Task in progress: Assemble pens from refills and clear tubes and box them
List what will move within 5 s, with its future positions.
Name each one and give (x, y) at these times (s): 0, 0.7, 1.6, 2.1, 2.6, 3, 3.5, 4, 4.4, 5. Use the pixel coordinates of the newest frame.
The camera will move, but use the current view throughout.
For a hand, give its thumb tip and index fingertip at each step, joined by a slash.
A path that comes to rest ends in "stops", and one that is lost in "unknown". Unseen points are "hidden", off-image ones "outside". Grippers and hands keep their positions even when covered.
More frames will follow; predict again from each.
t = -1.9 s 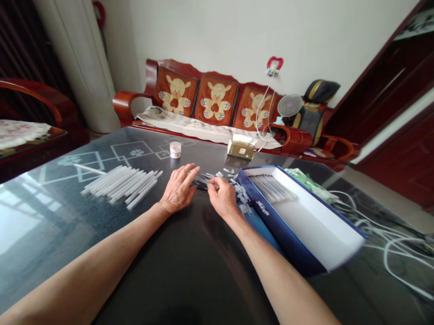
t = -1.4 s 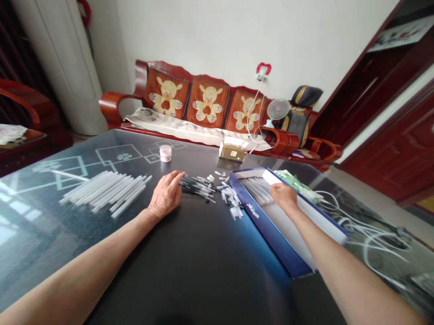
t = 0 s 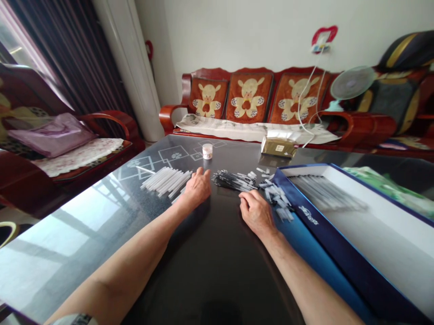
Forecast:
clear pen tube: (186, 191) (204, 188) (216, 170) (216, 172) (214, 175) (212, 176) (214, 180) (222, 189) (223, 190) (218, 191)
black pen refill: hidden hidden hidden (235, 185) (240, 189) (245, 181) (236, 182) (239, 185) (234, 187) hidden
right hand: (244, 198)/(238, 197) (249, 195)/(244, 190) (230, 181)/(229, 177) (238, 187)/(235, 186) (243, 196)/(241, 198) (260, 189)/(253, 183) (256, 189)/(249, 186) (249, 189)/(250, 185) (251, 191)/(244, 181) (282, 211)/(282, 213)

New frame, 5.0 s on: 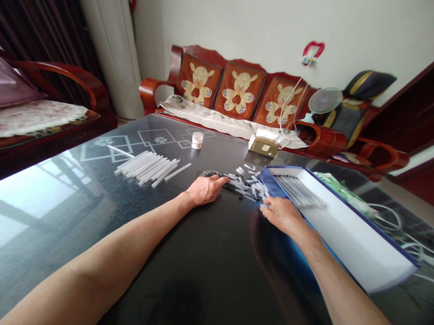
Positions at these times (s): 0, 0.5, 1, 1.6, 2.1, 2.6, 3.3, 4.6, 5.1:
small translucent pen cap: hidden (262, 205) (235, 185) (229, 185) (226, 185) (232, 183) hidden hidden hidden
left hand: (220, 186)/(228, 180) (221, 186)/(228, 177) (224, 186)/(222, 186) (223, 187)/(220, 189) (221, 187)/(217, 191) (226, 187)/(214, 190) (226, 189)/(215, 191) (225, 193)/(227, 193) (227, 192)/(230, 188)
right hand: (265, 207)/(264, 208) (264, 206)/(261, 206) (237, 184)/(237, 181) (231, 184)/(231, 181) (230, 184)/(230, 182) (233, 184)/(233, 184) (260, 197)/(254, 191) (232, 192)/(231, 190) (232, 193)/(231, 190)

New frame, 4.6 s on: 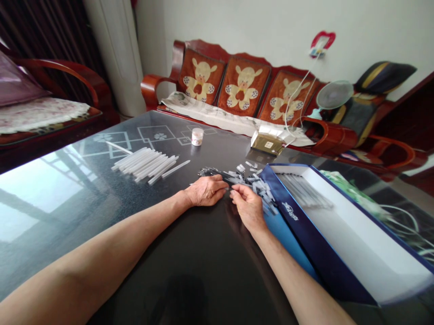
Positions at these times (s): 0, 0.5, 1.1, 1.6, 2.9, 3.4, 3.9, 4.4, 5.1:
clear pen tube: (210, 186) (212, 183) (213, 183) (212, 183) (213, 179) (214, 178) (211, 181) (211, 182) (207, 185)
left hand: (225, 192)/(227, 191) (226, 190)/(230, 187) (227, 191)/(230, 189) (226, 191)/(229, 189) (228, 184)/(230, 184) (229, 184)/(229, 183) (227, 185)/(227, 185) (226, 186)/(226, 185) (223, 187)/(223, 188)

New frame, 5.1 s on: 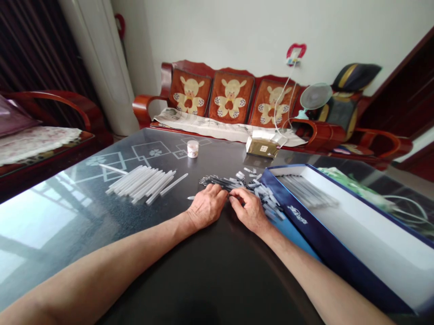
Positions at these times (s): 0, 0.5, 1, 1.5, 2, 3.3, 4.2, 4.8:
clear pen tube: (207, 197) (209, 194) (210, 192) (209, 193) (210, 188) (210, 188) (217, 177) (212, 173)
left hand: (225, 198)/(224, 199) (227, 196)/(226, 196) (227, 194)/(228, 196) (225, 193)/(226, 194) (224, 188)/(225, 192) (225, 189)/(224, 192) (222, 176)/(221, 186) (216, 175)/(218, 168)
right hand: (233, 197)/(230, 197) (233, 196)/(231, 196) (234, 192)/(232, 198) (232, 194)/(229, 194) (230, 183)/(229, 193) (231, 184)/(229, 190) (238, 182)/(236, 188) (226, 191)/(222, 190)

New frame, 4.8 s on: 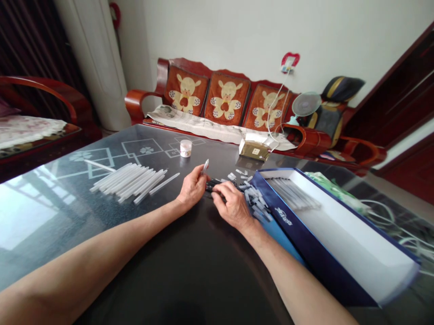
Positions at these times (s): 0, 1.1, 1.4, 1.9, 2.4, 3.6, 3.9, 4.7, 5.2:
clear pen tube: (203, 173) (199, 188) (201, 188) (200, 189) (201, 190) (209, 186) (263, 165) hidden hidden
small translucent pen cap: hidden (239, 183) (224, 182) (223, 183) (220, 184) hidden hidden hidden hidden
left hand: (208, 175)/(210, 169) (215, 186)/(217, 183) (215, 186)/(218, 180) (214, 189)/(219, 183) (213, 188)/(215, 189) (215, 189)/(223, 179) (212, 186)/(219, 168) (202, 182)/(204, 180) (177, 181)/(181, 177)
right hand: (217, 192)/(213, 191) (240, 191)/(237, 185) (223, 182)/(225, 179) (224, 183)/(225, 180) (222, 183)/(222, 180) (221, 190)/(221, 190) (273, 176)/(274, 178) (272, 182)/(271, 186) (219, 195)/(217, 197)

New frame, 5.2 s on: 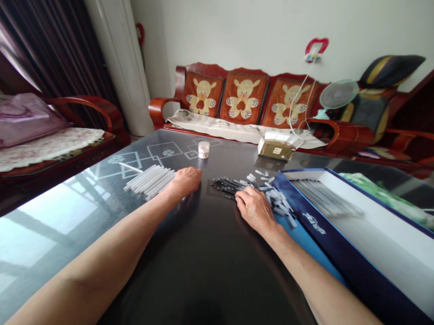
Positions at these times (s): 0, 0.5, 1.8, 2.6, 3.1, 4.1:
clear pen tube: (189, 182) (201, 196) (213, 191) (213, 188) (214, 189) (213, 191)
left hand: (196, 183)/(199, 179) (197, 190)/(207, 191) (233, 195)/(232, 194) (230, 192)/(236, 185) (227, 191)/(237, 184) (228, 193)/(235, 188)
right hand: (238, 198)/(235, 199) (237, 200)/(236, 202) (241, 194)/(236, 192) (253, 184)/(256, 183) (254, 187)/(246, 184) (283, 207)/(280, 212)

